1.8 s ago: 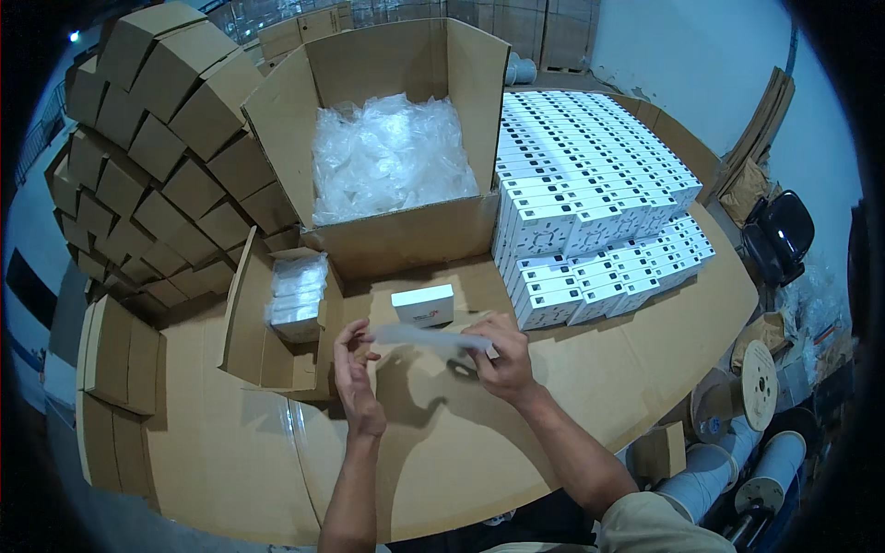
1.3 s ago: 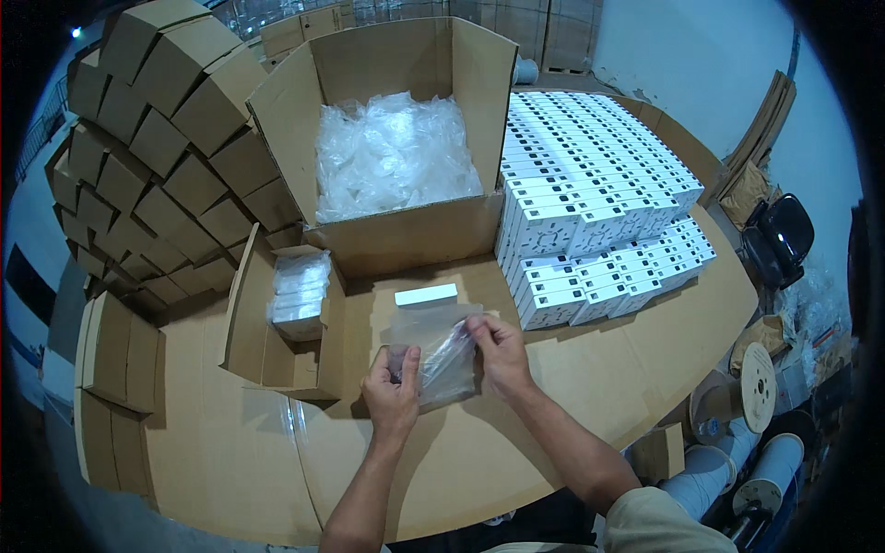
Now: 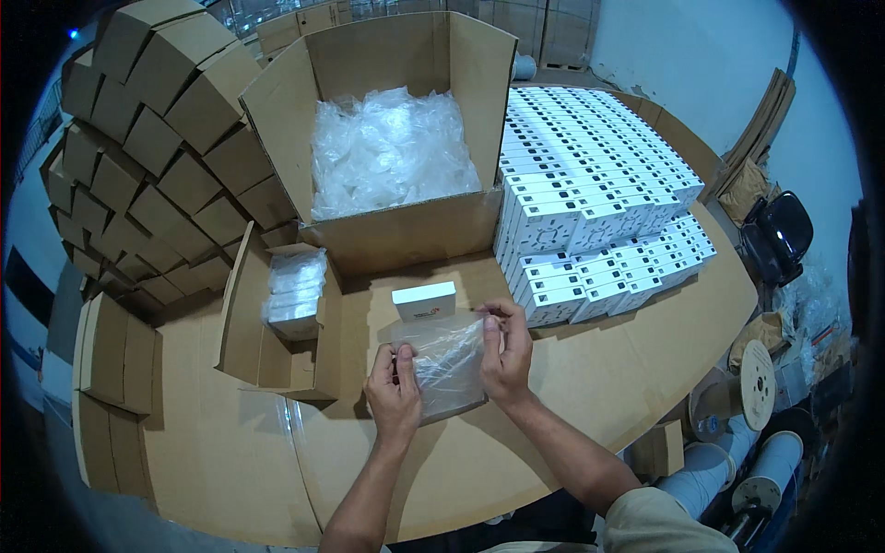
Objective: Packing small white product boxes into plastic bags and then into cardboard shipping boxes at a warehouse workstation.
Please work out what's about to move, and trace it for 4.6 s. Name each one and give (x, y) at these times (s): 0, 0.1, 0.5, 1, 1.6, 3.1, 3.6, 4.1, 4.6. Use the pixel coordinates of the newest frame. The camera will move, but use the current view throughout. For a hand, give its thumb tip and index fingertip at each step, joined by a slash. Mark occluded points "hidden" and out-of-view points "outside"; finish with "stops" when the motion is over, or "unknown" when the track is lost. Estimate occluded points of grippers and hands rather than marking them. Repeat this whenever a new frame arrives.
clear plastic bag: (440, 364) (438, 364) (444, 368) (435, 367) (436, 372) (429, 356) (426, 354) (428, 361) (421, 362)
small white product box: (425, 301) (425, 301) (425, 301) (425, 301) (425, 301) (425, 301) (424, 302) (441, 268) (436, 280)
left hand: (404, 347)/(412, 360) (404, 347)/(411, 359) (414, 349)/(416, 362) (439, 358)/(413, 350) (448, 366)/(416, 352) (442, 367)/(414, 346) (438, 365)/(412, 343) stops
right hand: (487, 317)/(484, 313) (476, 324)/(479, 308) (461, 333)/(463, 319) (459, 337)/(462, 330) (457, 353)/(456, 345) (467, 299)/(459, 276) (455, 310)/(445, 282) (465, 291)/(479, 267) (467, 291)/(480, 279)

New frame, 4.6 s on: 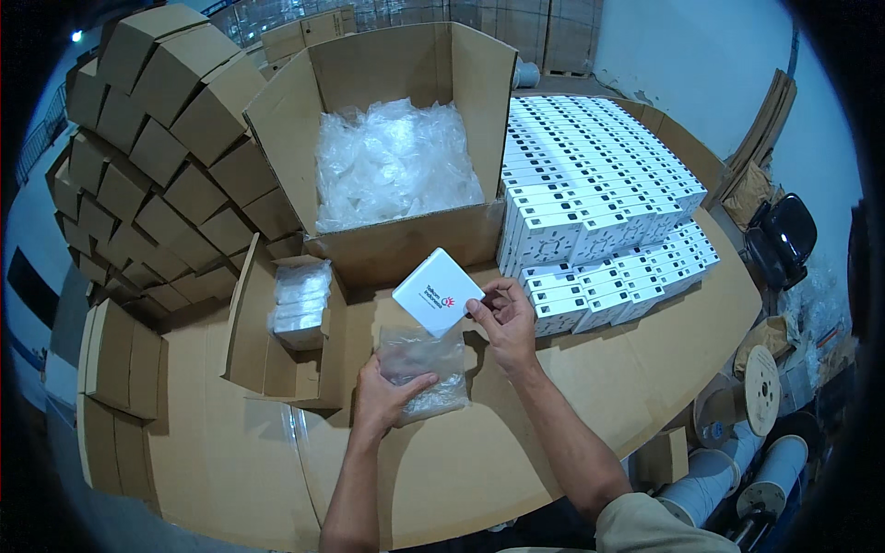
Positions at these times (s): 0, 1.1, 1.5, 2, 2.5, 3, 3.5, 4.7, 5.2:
clear plastic bag: (425, 372) (429, 377) (424, 372) (428, 361) (430, 357) (425, 334) (432, 345) (428, 343) (436, 340)
small white product box: (438, 293) (431, 335) (418, 338) (425, 357) (431, 365) (427, 337) (433, 348) (430, 346) (437, 342)
left hand: (436, 379)/(412, 353) (434, 372)/(420, 357) (402, 346)/(408, 346) (404, 344)/(408, 344) (384, 335)/(406, 330) (411, 334)/(400, 309) (415, 341)/(413, 337) (408, 328)/(394, 330) (426, 349)/(425, 331)
right hand: (470, 303)/(483, 290) (457, 320)/(464, 307) (450, 325)/(454, 310) (445, 335)/(438, 333) (452, 317)/(435, 319) (448, 325)/(442, 295) (453, 340)/(444, 330) stops

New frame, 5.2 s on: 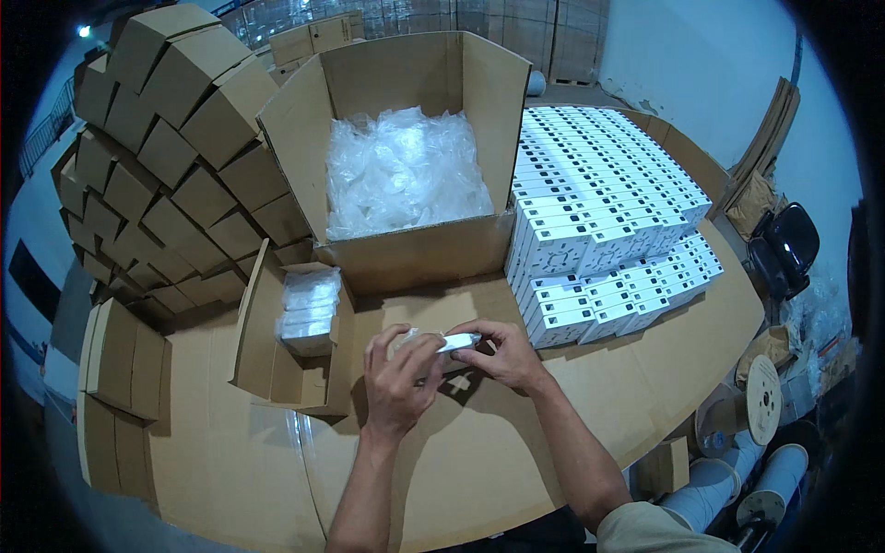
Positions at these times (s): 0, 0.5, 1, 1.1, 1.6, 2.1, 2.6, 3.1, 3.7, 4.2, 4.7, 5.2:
clear plastic bag: (444, 350) (441, 352) (437, 354) (438, 354) (391, 301) (313, 328) (308, 342) (311, 345) (304, 347) stops
small white product box: (445, 351) (442, 353) (438, 355) (439, 355) (395, 303) (316, 328) (309, 345) stops
small white product box: hidden hidden hidden hidden hidden hidden hidden hidden hidden hidden (668, 227) (665, 255)
left hand: (434, 358)/(434, 340) (442, 358)/(430, 336) (440, 358)/(431, 345) (438, 360)/(429, 348) (445, 439)/(413, 400) (437, 448)/(412, 411) (434, 446)/(411, 413) (435, 446)/(413, 411) (438, 387)/(421, 354) (436, 376)/(424, 342) unknown
right hand: (456, 355)/(451, 338) (457, 356)/(451, 336) (465, 352)/(453, 332) (465, 351)/(453, 334) (433, 317)/(430, 300) (345, 329)/(340, 308) (331, 341)/(324, 328) (330, 342)/(334, 337) (501, 331)/(498, 269) (655, 258)/(664, 221) (667, 252)/(669, 224) (673, 265)/(673, 243)

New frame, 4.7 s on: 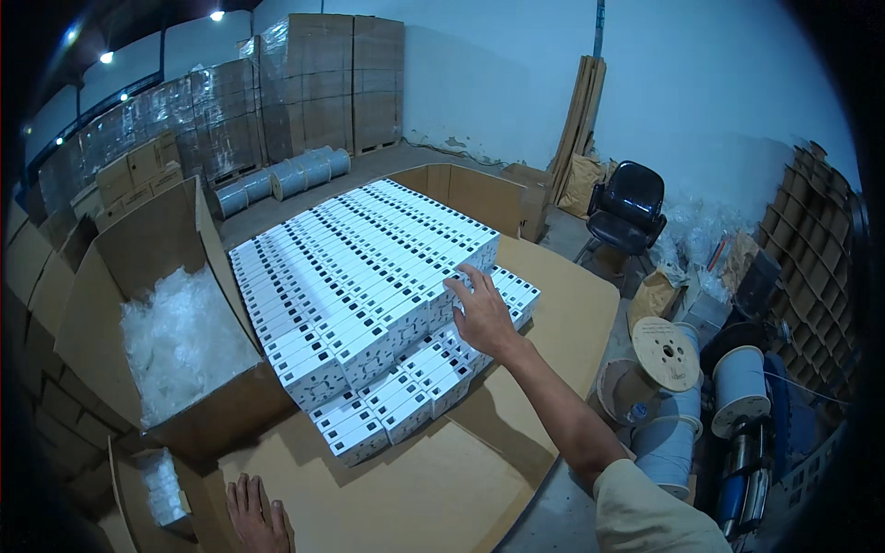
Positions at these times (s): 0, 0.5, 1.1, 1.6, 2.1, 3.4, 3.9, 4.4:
small white product box: (445, 290) (454, 320) (364, 386) (258, 483) (247, 466) (251, 480) stops
right hand: (459, 311)/(449, 284) (472, 320)/(461, 301) (405, 381)/(383, 363) (292, 482)/(268, 465) (289, 472)/(278, 465) (312, 457)/(293, 436) (311, 461)/(295, 445) (307, 459)/(293, 445)

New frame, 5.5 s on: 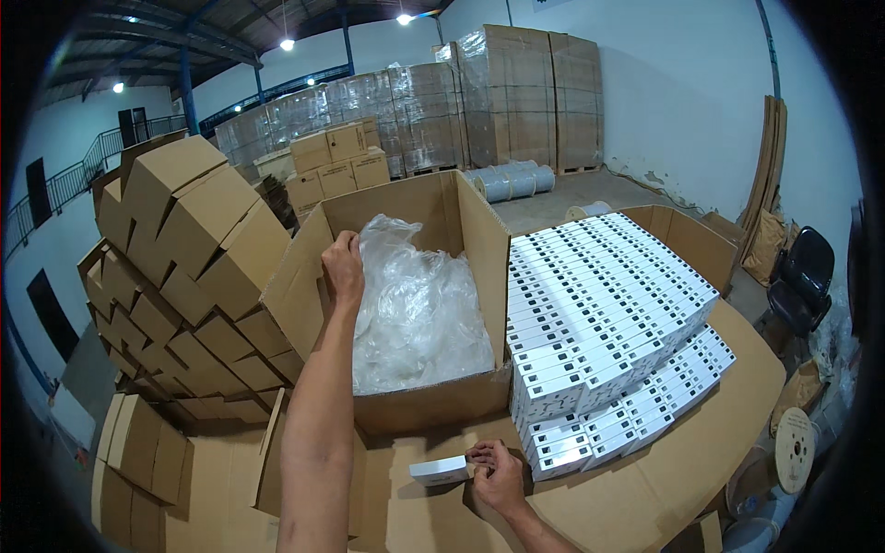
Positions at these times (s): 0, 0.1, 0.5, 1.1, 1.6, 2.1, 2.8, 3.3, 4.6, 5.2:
clear plastic bag: (380, 254) (386, 254) (378, 264) (387, 228) (435, 491) (435, 497) (439, 492) (437, 499) (476, 496) (452, 509)
left hand: (363, 234)/(357, 234) (370, 236)/(355, 238) (376, 276)/(357, 252) (365, 222)/(366, 225) (405, 476)/(412, 478) (405, 483)/(408, 485) (408, 488)/(419, 489) (412, 488)/(407, 489) (465, 511)/(456, 496) (430, 488)/(428, 485)
right hand: (485, 466)/(480, 449) (486, 465)/(480, 449) (485, 464)/(480, 447) (487, 462)/(483, 447) (503, 475)/(494, 465) (472, 501)/(476, 498) (469, 505)/(484, 495) (472, 511)/(477, 492) (517, 463)/(507, 467) (486, 480)/(484, 486)

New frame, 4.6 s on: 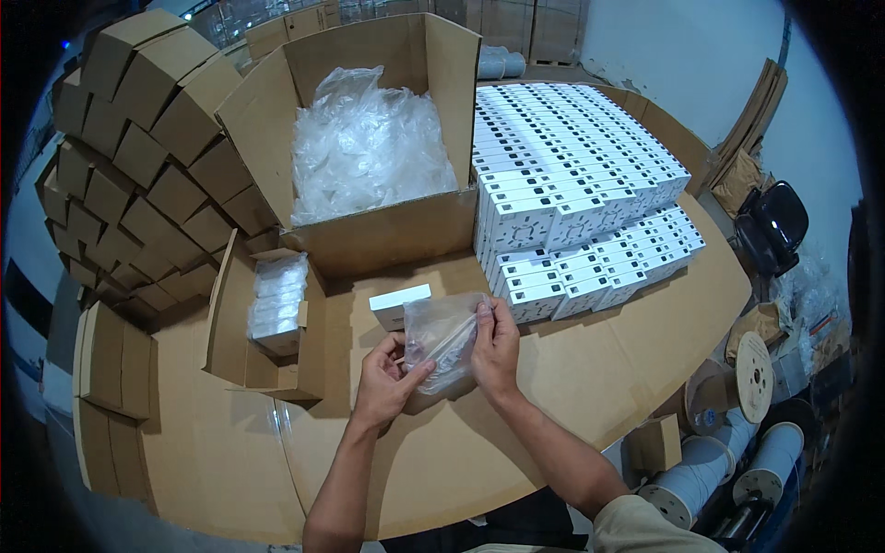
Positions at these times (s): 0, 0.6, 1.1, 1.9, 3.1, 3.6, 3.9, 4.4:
clear plastic bag: (442, 343) (418, 360) (426, 358) (419, 356) (412, 351) (407, 345) (406, 343) (418, 344)
left hand: (432, 361)/(421, 344) (393, 335)/(390, 333) (392, 339)/(383, 338) (395, 338)/(398, 343) (430, 352)/(405, 334) (438, 358)/(409, 331) (442, 362)/(413, 332) (442, 367)/(422, 340)
right hand: (485, 303)/(474, 310) (453, 321)/(451, 331) (471, 308)/(458, 312) (453, 323)/(450, 331) (423, 332)/(420, 319) (414, 344)/(404, 331) (407, 329)/(401, 322) (420, 289)/(420, 293)

